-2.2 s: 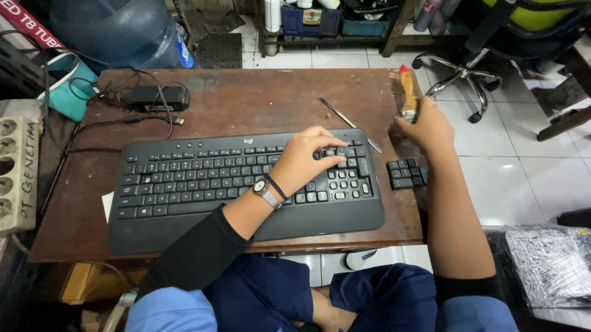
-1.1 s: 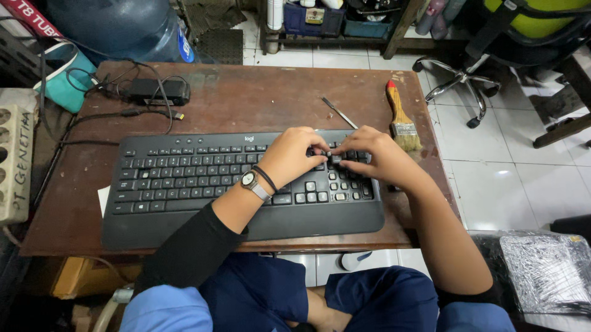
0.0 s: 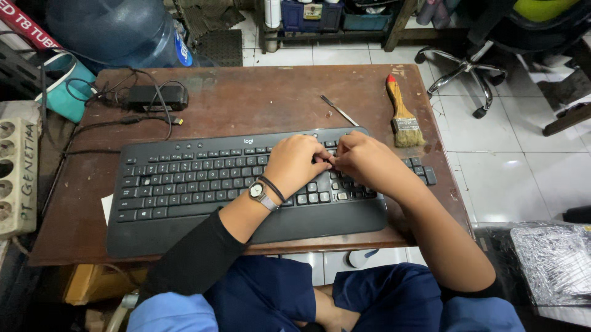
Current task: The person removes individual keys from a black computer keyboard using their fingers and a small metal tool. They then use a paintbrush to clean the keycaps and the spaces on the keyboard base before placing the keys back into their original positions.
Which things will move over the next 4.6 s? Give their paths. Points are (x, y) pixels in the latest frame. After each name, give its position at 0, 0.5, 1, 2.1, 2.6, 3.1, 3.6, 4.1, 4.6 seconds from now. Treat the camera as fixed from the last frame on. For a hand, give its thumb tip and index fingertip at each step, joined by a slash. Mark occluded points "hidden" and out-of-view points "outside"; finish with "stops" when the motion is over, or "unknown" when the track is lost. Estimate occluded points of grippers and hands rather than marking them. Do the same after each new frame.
wooden paintbrush with red tip: (402, 112) (402, 112) (402, 112) (402, 112) (402, 112) (399, 110) (420, 115) (413, 139) (420, 144)
black keycap: (416, 161) (416, 161) (416, 161) (421, 150) (337, 133) (333, 134) stops
left hand: (326, 167)/(326, 161) (320, 150)/(324, 145) (329, 149)/(332, 146) (336, 153)/(343, 152) (339, 147)/(336, 126) (337, 139)/(339, 124) (331, 139)/(330, 124) (330, 139)/(329, 125) (334, 141)/(333, 128)
right hand: (340, 167)/(346, 170) (341, 163)/(339, 163) (347, 174)/(340, 174) (418, 148)/(421, 147) (335, 135)/(339, 108) (389, 124)/(415, 114) (366, 123)/(390, 111) (352, 138)/(378, 127) (355, 138)/(382, 128)

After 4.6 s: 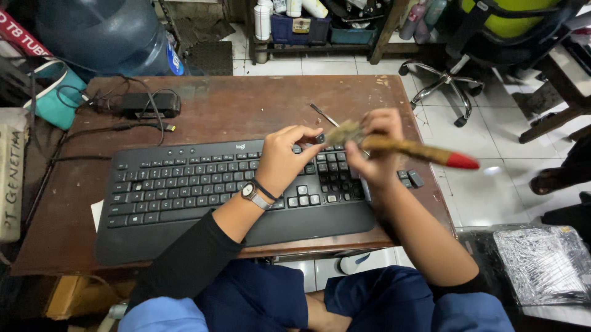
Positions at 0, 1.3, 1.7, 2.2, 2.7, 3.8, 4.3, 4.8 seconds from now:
wooden paintbrush with red tip: (402, 147) (391, 124) (388, 120) (389, 124) (414, 131) (378, 118) stops
black keycap: (319, 138) (321, 141) (322, 140) (318, 139) (323, 141) (327, 144) (342, 173) (342, 175)
left hand: (322, 146)/(322, 133) (322, 149)/(322, 135) (323, 148)/(322, 134) (321, 145)/(317, 137) (321, 138)/(320, 119) (326, 149)/(326, 140) (325, 162)/(327, 160) (330, 173)/(330, 172)
right hand: (342, 142)/(367, 133) (342, 127)/(362, 126) (341, 127)/(362, 125) (340, 131)/(359, 124) (355, 133)/(376, 126) (340, 150)/(338, 131) (347, 182)/(351, 170) (346, 183)/(350, 174)

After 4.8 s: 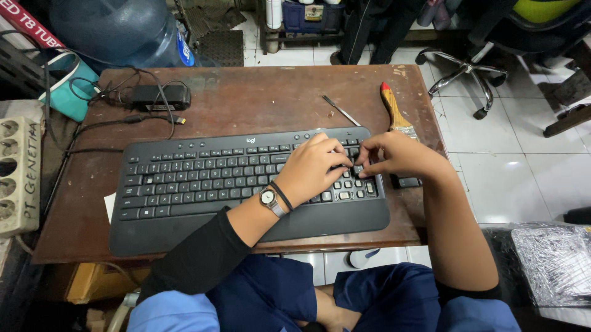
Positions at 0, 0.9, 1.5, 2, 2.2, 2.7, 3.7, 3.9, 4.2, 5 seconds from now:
left hand: (344, 169)/(344, 167) (348, 171)/(346, 171) (351, 173)/(350, 173) (352, 173)/(349, 172) (348, 162)/(347, 161) (348, 167)/(347, 165) (351, 172)/(350, 170) (351, 172)/(350, 168) (353, 173)/(351, 170) (340, 170)/(358, 177)
right hand: (361, 179)/(365, 170) (362, 179)/(364, 171) (363, 180)/(368, 172) (364, 176)/(368, 169) (365, 175)/(369, 168) (364, 177)/(369, 169) (366, 175)/(370, 168) (366, 175)/(370, 169) (358, 176)/(366, 172) (417, 112)/(419, 115)

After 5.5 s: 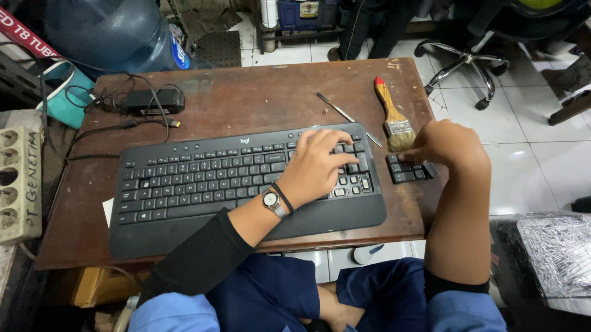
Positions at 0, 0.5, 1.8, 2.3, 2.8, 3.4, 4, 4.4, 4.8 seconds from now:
wooden paintbrush with red tip: (393, 114) (393, 114) (393, 114) (429, 68) (431, 102) (409, 134) (386, 127) (381, 146) (410, 136)
black keycap: (402, 157) (389, 142) (335, 139) (333, 134) (336, 134) (330, 131) stops
left hand: (330, 166)/(356, 165) (347, 162)/(356, 144) (338, 144)/(338, 132) (333, 140)/(336, 122) (333, 140)/(333, 123) (329, 138)/(330, 121) (330, 139)/(331, 129) (332, 139)/(335, 115) (328, 141)/(332, 114)
right hand: (402, 159)/(421, 160) (391, 144)/(399, 142) (394, 99)/(392, 94) (395, 96)/(418, 84) (372, 110)/(398, 101) (357, 136)/(385, 127) (345, 142)/(364, 125) (339, 154)/(362, 136) (351, 143)/(380, 128)

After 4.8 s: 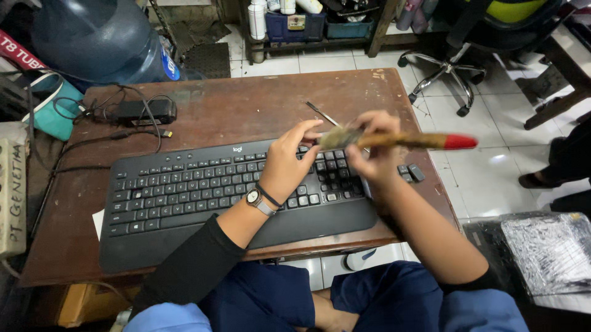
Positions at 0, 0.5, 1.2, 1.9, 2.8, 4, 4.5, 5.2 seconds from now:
wooden paintbrush with red tip: (397, 140) (392, 137) (368, 136) (381, 124) (385, 109) (373, 115) stops
black keycap: (319, 140) (313, 142) (311, 140) (309, 138) (312, 130) (330, 154) (326, 167) (332, 168)
left hand: (319, 147)/(323, 121) (318, 147)/(323, 137) (311, 147)/(322, 115) (311, 142)/(318, 130) (310, 130)/(314, 122) (324, 157)/(328, 149) (324, 166)/(325, 163) (310, 153)/(313, 149)
right hand: (342, 148)/(369, 134) (338, 146)/(364, 133) (320, 145)/(342, 135) (344, 125)/(365, 117) (358, 116)/(374, 99) (334, 162)/(335, 152) (332, 174)/(331, 170) (301, 190)/(300, 180)

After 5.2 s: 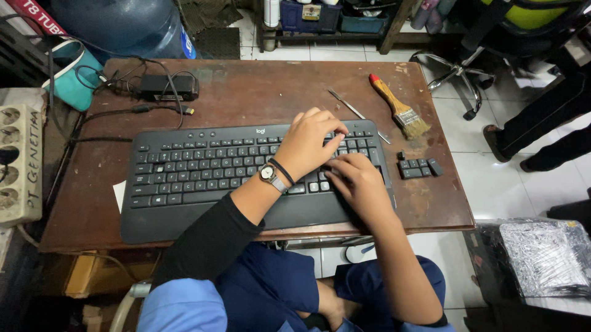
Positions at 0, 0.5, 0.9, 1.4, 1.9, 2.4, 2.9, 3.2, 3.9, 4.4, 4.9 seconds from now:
black keycap: (401, 155) (401, 155) (401, 155) (401, 155) (401, 155) (401, 155) (401, 155) (401, 155) (393, 149) (374, 145) (366, 143)
left hand: (339, 138)/(342, 134) (355, 163)/(366, 145) (355, 158)/(361, 151) (349, 152)/(356, 146) (344, 157)/(348, 156) (350, 164)/(348, 164) (351, 159)/(351, 156) (344, 158)/(355, 165) (340, 148)/(357, 147) (370, 161)/(373, 140) (363, 148)/(364, 136)
right hand: (327, 174)/(326, 165) (371, 155)/(371, 147) (363, 161)/(369, 153) (361, 165)/(361, 154) (361, 169)/(356, 159) (363, 167)/(364, 174) (364, 164)/(363, 162) (419, 153)/(419, 146) (394, 151)/(399, 146) (365, 152)/(378, 144) (375, 131)/(376, 127)

